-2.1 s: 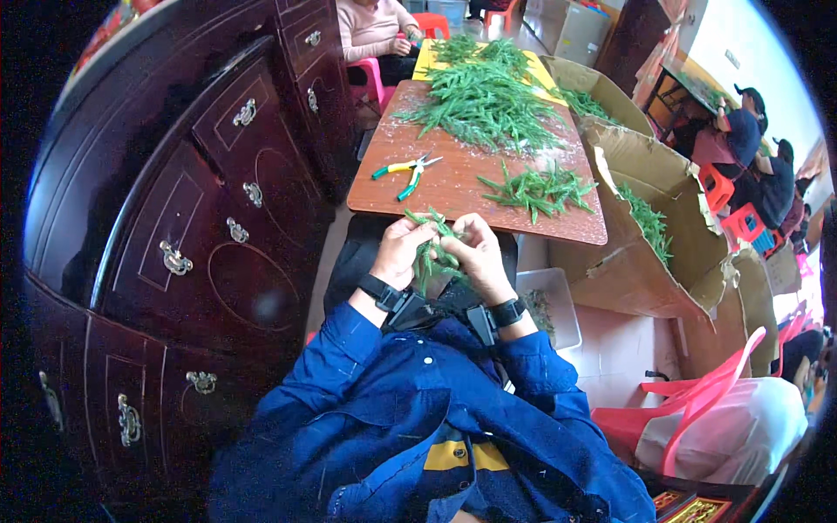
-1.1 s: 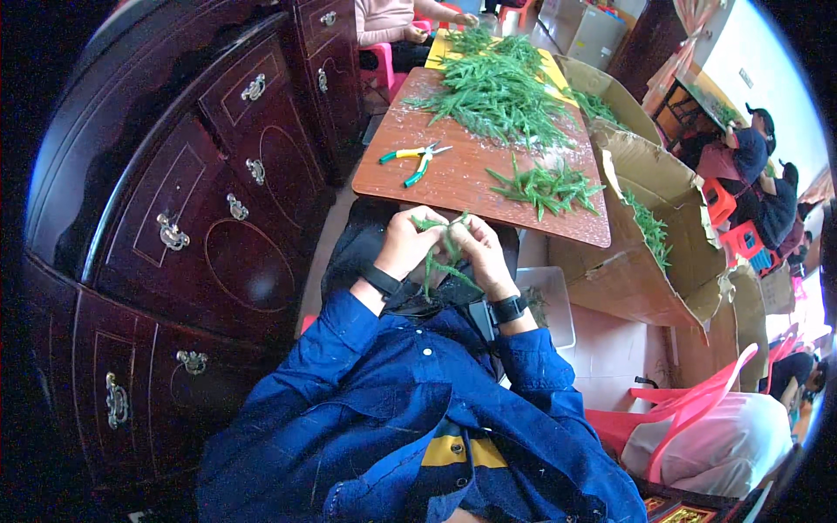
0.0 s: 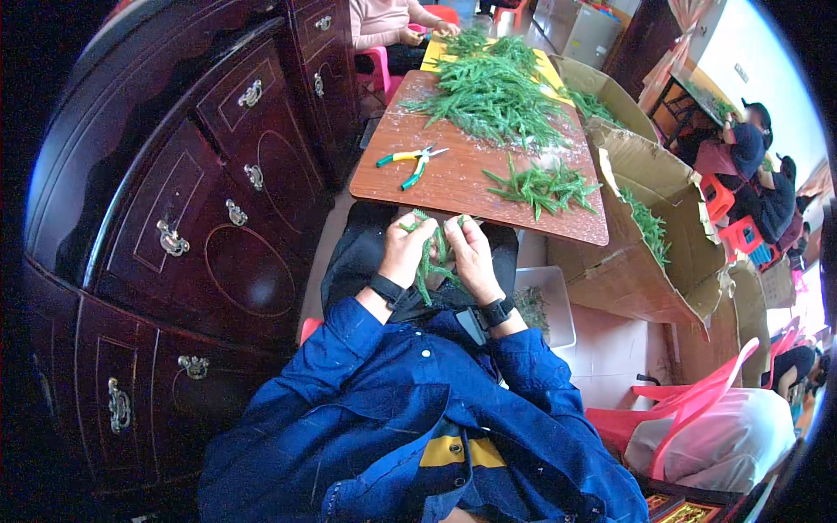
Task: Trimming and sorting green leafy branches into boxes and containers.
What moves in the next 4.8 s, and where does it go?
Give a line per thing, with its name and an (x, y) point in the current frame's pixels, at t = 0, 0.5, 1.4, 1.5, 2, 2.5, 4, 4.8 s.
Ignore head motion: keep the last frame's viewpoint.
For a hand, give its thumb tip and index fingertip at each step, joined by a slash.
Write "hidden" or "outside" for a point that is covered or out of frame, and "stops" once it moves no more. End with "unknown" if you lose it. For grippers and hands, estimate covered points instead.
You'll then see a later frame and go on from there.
green leafy sprig: (434, 254) (446, 260) (444, 274) (444, 273) (447, 261) (439, 284) (434, 268) (441, 270)
left hand: (433, 223)/(434, 226) (439, 233)/(443, 227) (439, 249)/(439, 243) (437, 240)/(438, 233) (436, 236)/(445, 239) (434, 256)/(428, 259) (416, 240)/(432, 267) (433, 242)/(431, 240)
right hand: (451, 223)/(447, 231) (457, 223)/(454, 231) (445, 235)/(450, 245) (445, 232)/(450, 242) (458, 226)/(458, 236) (435, 248)/(443, 251) (449, 234)/(446, 241) (441, 232)/(450, 238)

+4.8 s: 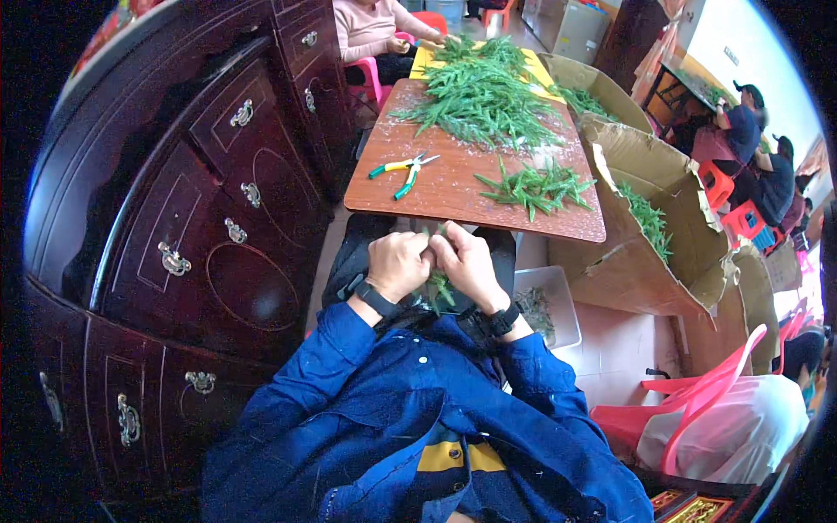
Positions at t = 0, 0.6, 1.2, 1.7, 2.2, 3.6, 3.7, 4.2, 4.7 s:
green leafy sprig: (437, 277) (447, 292) (433, 268) (436, 261) (437, 283) (445, 232) (444, 227) (441, 197) (436, 192)
left hand: (427, 250)/(425, 248) (432, 266)/(434, 281) (413, 238)/(424, 253) (416, 239)/(441, 255) (438, 261)/(449, 268) (431, 222)/(426, 229) (434, 210)/(425, 214) (433, 182)/(429, 189) (422, 170)/(447, 196)
right hand: (434, 240)/(444, 245) (439, 252)/(444, 264) (444, 237)/(447, 243) (455, 231)/(453, 237) (449, 247)/(448, 252) (444, 199)/(456, 204) (446, 199)/(456, 203) (453, 170)/(450, 178) (448, 163)/(445, 177)

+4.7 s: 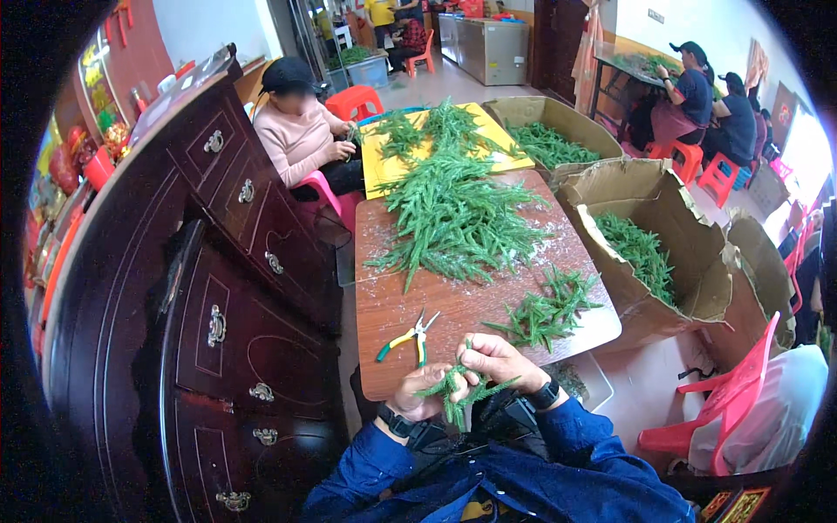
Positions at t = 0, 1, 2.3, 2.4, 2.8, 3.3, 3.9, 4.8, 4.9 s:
green leafy sprig: (460, 388) (461, 396) (475, 340) (478, 337) (474, 333) (463, 344) (455, 352) stops
yellow and green handled pliers: (412, 337) (412, 337) (412, 345) (408, 348) (420, 385) (439, 389) (448, 382) stops
left hand: (439, 370)/(471, 382) (453, 369)/(464, 375) (412, 364)/(401, 345) (407, 371)/(401, 355) (418, 417)/(429, 390) (435, 422)/(442, 387) (446, 404)/(446, 385) (455, 401)/(459, 384) (454, 401)/(460, 385)
right hand: (463, 356)/(463, 368) (470, 369)/(472, 383) (490, 338)/(487, 345) (494, 336)/(493, 342) (484, 342)/(488, 336) (475, 361)/(479, 353) (471, 368)/(473, 361) stops

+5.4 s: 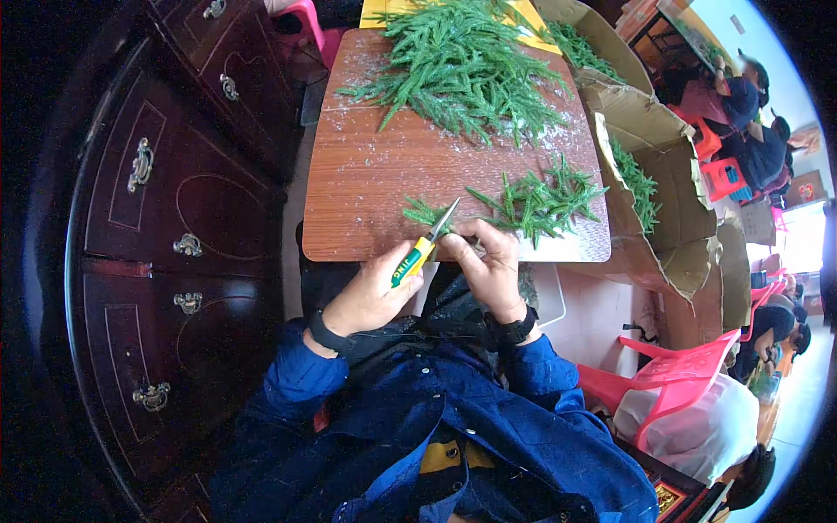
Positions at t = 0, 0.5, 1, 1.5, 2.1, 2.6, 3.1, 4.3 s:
green leafy sprig: (430, 217) (460, 210) (526, 200) (537, 191) hidden hidden hidden hidden
yellow and green handled pliers: (421, 250) (434, 247) (373, 203) (382, 190) (383, 188) (373, 191) stops
green leafy sprig: hidden hidden hidden hidden hidden hidden (469, 132) (421, 182)
left hand: (419, 279)/(417, 253) (432, 280)/(438, 259) (377, 232)/(363, 189) (389, 220)/(371, 178) (397, 228)/(379, 182) (395, 251)/(379, 205) (415, 252)/(405, 210) (388, 184)/(406, 173)
right hand: (448, 242)/(450, 239) (475, 216)/(473, 223) (556, 190)/(556, 196) (570, 178)/(560, 171) (534, 146)/(547, 138) (459, 144)/(471, 141) (500, 154)/(513, 156) (522, 264)/(521, 254)

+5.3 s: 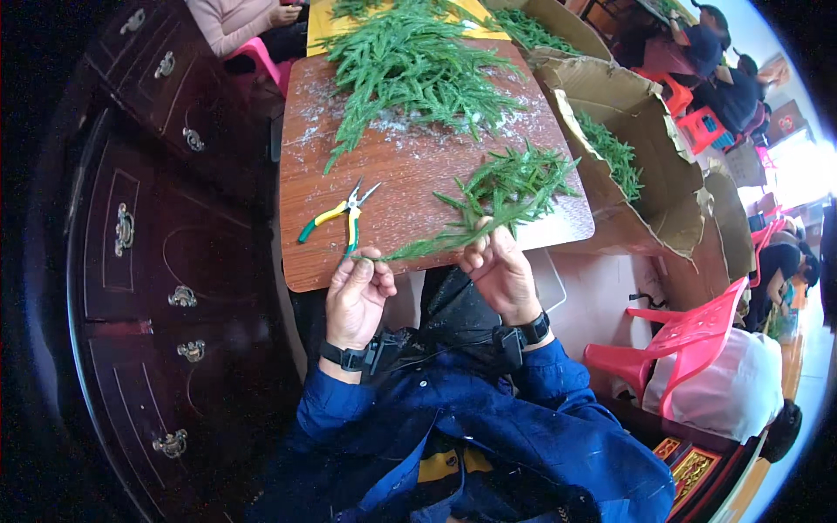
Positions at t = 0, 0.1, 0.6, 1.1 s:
green leafy sprig: (447, 239) (447, 247) (440, 284) (448, 287)
left hand: (361, 261)/(374, 252) (360, 258)/(373, 250) (376, 253)/(386, 250) (445, 270)/(454, 263)
right hand: (504, 232)/(484, 225) (499, 238)/(480, 228) (478, 245)/(457, 262) (461, 266)/(428, 270)

